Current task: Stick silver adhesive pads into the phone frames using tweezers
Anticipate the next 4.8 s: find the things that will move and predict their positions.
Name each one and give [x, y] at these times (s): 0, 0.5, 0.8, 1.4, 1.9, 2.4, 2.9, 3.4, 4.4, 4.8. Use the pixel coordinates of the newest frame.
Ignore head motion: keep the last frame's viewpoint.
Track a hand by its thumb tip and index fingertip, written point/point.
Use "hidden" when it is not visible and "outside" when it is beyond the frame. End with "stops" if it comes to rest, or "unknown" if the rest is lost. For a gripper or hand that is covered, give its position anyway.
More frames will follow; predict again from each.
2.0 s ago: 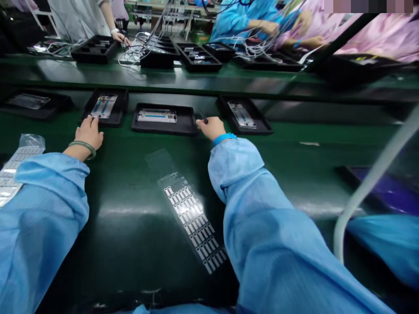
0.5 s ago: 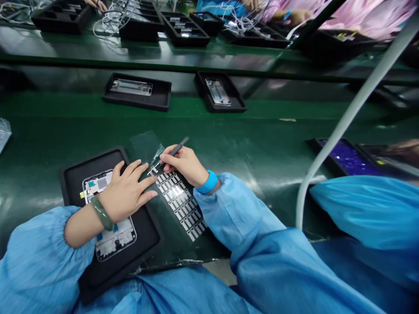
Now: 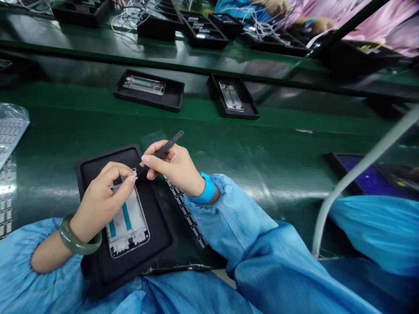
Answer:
black tweezers: [164, 149] [132, 148] [132, 154] [131, 156] [129, 156] [131, 150] [128, 157] [127, 159] [125, 162] [121, 159]
small silver adhesive pad: [134, 173] [112, 171] [115, 175] [115, 175] [114, 174] hidden hidden hidden hidden hidden
left hand: [133, 178]/[134, 180] [108, 192]/[107, 183] [110, 193]/[110, 186] [110, 193]/[111, 184] [111, 192]/[116, 181] stops
right hand: [141, 159]/[146, 157] [109, 158]/[119, 157] [112, 165]/[119, 162] [114, 164]/[118, 164] [111, 163]/[118, 161] [113, 159]/[116, 154] [115, 163]/[114, 160] [116, 165]/[114, 164] [111, 168]/[113, 167] [110, 166]/[111, 165]

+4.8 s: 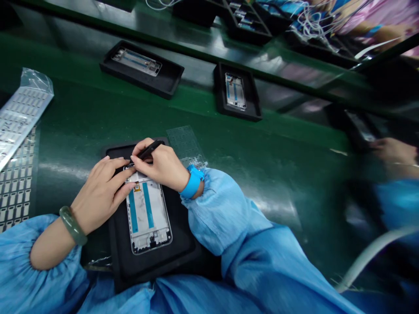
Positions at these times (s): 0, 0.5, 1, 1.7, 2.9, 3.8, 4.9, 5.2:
black tweezers: [147, 152] [149, 150] [152, 152] [150, 153] [170, 124] hidden hidden [252, 175]
black tray with phone frame: [149, 210] [149, 210] [149, 210] [149, 210] [147, 186] hidden [304, 96] [304, 96]
black tray with phone frame: [237, 92] [237, 92] [237, 92] [237, 92] [237, 92] [237, 92] [163, 175] [155, 212]
left hand: [131, 184]/[136, 170] [132, 184]/[137, 170] [134, 185]/[137, 171] [134, 185]/[136, 170] [120, 151]/[107, 127] [127, 156]/[125, 141] [135, 136]/[131, 115] [145, 151]/[144, 135]
right hand: [134, 158]/[135, 156] [135, 156]/[136, 155] [139, 157]/[138, 157] [139, 157]/[138, 157] [170, 126]/[170, 123] unknown

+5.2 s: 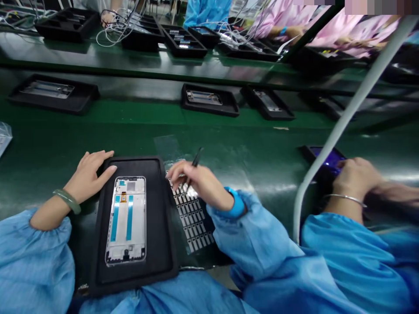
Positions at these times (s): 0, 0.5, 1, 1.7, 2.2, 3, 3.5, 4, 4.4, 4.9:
black tweezers: [194, 166] [188, 161] [185, 160] [188, 159] [161, 164] [137, 163] [138, 162] [137, 162] [135, 161] [143, 153]
small silver adhesive pad: hidden hidden [168, 175] [170, 172] [138, 191] [121, 182] [122, 182] [122, 182] [121, 181] hidden
left hand: [114, 168]/[113, 153] [175, 210]/[175, 191] [179, 212]/[177, 194] [177, 207]/[177, 194] [139, 190]/[136, 199] [117, 205]/[118, 190] [117, 205]/[118, 190] [117, 204]/[118, 189] [115, 202]/[122, 188] [118, 201]/[123, 187]
right hand: [182, 171]/[175, 185] [174, 160]/[179, 163] [172, 158]/[176, 164] [179, 152]/[180, 162] [140, 170]/[146, 169] [120, 165]/[128, 166] [119, 166]/[128, 167] [120, 165]/[127, 168] [118, 165]/[126, 168] [124, 156]/[131, 158]

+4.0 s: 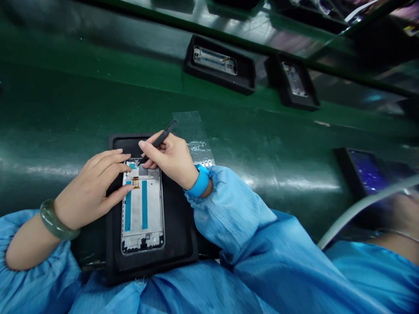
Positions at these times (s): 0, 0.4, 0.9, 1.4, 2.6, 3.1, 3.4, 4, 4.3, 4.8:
black tweezers: [158, 141] [156, 140] [170, 132] [163, 138] [158, 143] [160, 140] [159, 141] [161, 143] [161, 141] [159, 144]
right hand: [138, 144]/[144, 146] [136, 143]/[143, 146] [147, 132]/[151, 136] [142, 140]/[147, 140] [138, 147]/[142, 149] [138, 147]/[143, 147] [137, 146]/[141, 149] [139, 147]/[144, 148] stops

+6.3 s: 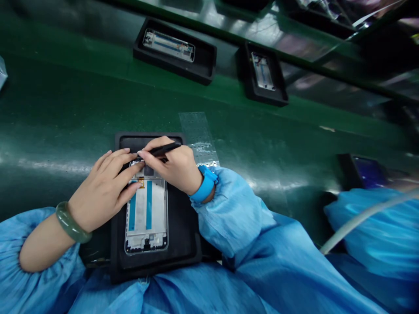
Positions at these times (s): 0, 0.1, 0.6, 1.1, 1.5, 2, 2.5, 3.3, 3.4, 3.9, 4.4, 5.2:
black tweezers: [161, 151] [157, 155] [154, 146] [165, 146] [171, 147] [171, 166] [174, 178] [177, 170] [178, 163] [179, 156] [177, 163] [169, 181]
right hand: [140, 153]/[143, 151] [138, 156]/[141, 153] [139, 147]/[142, 146] [144, 147]/[149, 148] [146, 150]/[150, 149] [146, 166]/[154, 164] [149, 170]/[154, 168] [150, 165]/[156, 164] [151, 162]/[157, 159] [151, 157]/[157, 155] [149, 162]/[158, 163] [146, 167]/[151, 169]

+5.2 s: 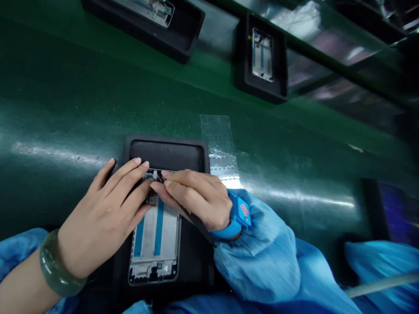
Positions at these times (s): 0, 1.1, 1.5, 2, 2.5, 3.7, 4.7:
black tweezers: [188, 214] [204, 185] [203, 175] [197, 179] [193, 168] [193, 165] [192, 162]
right hand: [158, 188]/[165, 193] [166, 174]/[176, 180] [168, 170]/[177, 166] [167, 169]/[173, 170] [165, 165]/[171, 164] [164, 163]/[169, 164] [162, 163]/[168, 164]

